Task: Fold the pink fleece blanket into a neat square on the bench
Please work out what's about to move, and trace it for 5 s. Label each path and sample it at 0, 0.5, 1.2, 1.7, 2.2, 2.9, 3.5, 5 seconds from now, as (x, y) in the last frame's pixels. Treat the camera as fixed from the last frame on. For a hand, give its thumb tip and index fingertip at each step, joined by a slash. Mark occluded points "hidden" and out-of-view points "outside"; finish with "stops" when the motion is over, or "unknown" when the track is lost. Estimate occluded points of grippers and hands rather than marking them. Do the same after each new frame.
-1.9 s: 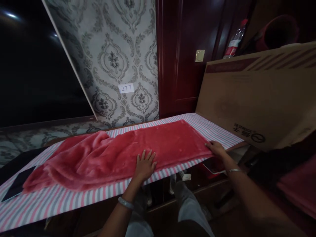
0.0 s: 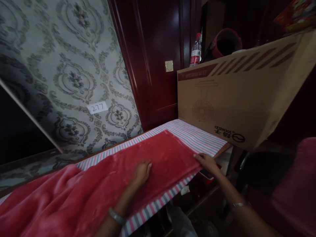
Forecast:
pink fleece blanket: (108, 186) (121, 166) (127, 163) (129, 176) (95, 199) (92, 203) (87, 204) hidden
left hand: (149, 164)/(151, 162) (164, 132)/(162, 132) (166, 131)/(165, 132) (149, 126)/(150, 124) unknown
right hand: (193, 154)/(195, 160) (196, 156)/(196, 160) (197, 157)/(198, 161) (182, 160)/(182, 157) (139, 210)/(131, 204) (125, 195)/(122, 192) (142, 154)/(144, 155) unknown

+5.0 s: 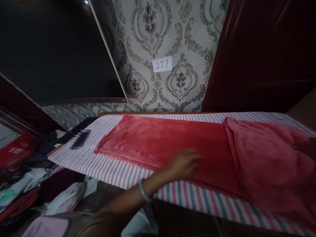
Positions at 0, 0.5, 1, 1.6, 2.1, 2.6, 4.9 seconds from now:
pink fleece blanket: hidden (196, 150) (192, 150) (190, 151) (188, 152) (188, 153) (180, 151)
left hand: (184, 156)/(187, 148) (115, 141)/(114, 138) (112, 137)/(108, 138) (107, 140)/(105, 140) (107, 145)/(104, 147) (104, 147)/(100, 149) unknown

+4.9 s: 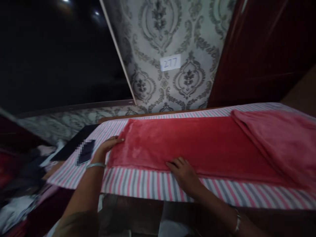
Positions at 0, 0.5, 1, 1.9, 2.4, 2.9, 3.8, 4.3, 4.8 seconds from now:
pink fleece blanket: (210, 146) (219, 145) (224, 146) (232, 146) (235, 145) (238, 145) (250, 144) (249, 145) (246, 147)
right hand: (174, 168)/(165, 163) (177, 159)/(171, 153) (206, 137)/(205, 137) (188, 122)/(186, 112) (203, 123)/(201, 113) (210, 123)/(207, 113) (221, 142)/(218, 126) (228, 153)/(230, 136) (229, 156)/(226, 143)

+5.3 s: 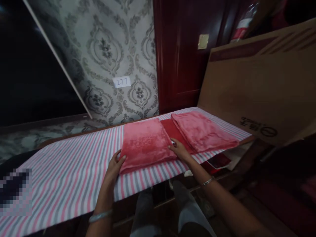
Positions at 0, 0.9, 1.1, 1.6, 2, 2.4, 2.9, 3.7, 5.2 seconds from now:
right hand: (168, 147)/(167, 139) (184, 133)/(181, 130) (179, 125)/(179, 121) (170, 129)/(169, 126) (157, 129)/(157, 122) (155, 125)/(155, 120) (158, 125)/(158, 119) (170, 139)/(167, 129) (164, 155)/(164, 145)

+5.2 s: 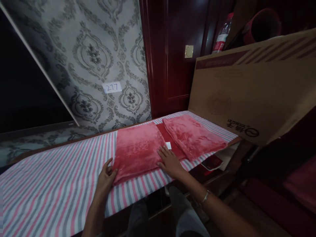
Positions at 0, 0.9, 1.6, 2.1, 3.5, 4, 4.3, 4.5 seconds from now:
left hand: (120, 167)/(113, 157) (134, 152)/(132, 145) (156, 131)/(153, 126) (156, 130)/(153, 125) unknown
right hand: (157, 162)/(157, 151) (151, 161)/(149, 150) (150, 162)/(148, 149) (160, 160)/(155, 150) (181, 136)/(178, 133) (168, 143)/(166, 135) (167, 142)/(166, 134) (168, 145)/(167, 136)

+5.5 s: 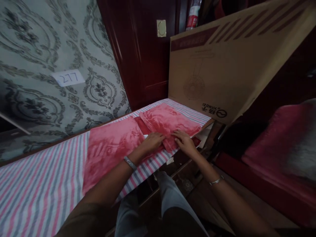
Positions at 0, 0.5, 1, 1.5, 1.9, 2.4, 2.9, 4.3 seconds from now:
pink fleece blanket: (146, 135) (144, 134) (144, 134) (145, 135) (143, 135) (145, 136) (145, 138) (119, 147)
left hand: (163, 143)/(167, 140) (160, 137)/(163, 139) (160, 140)/(163, 139) (159, 137)/(161, 133) (157, 137)/(160, 133) (154, 142)/(153, 132) (144, 141)/(142, 132) (101, 128)/(101, 123)
right hand: (175, 139)/(170, 135) (177, 142)/(170, 134) (178, 140)/(170, 136) (169, 143)/(166, 135) (181, 126)/(181, 118) (190, 123)/(192, 122) (186, 123)/(188, 124) (131, 159)/(115, 151)

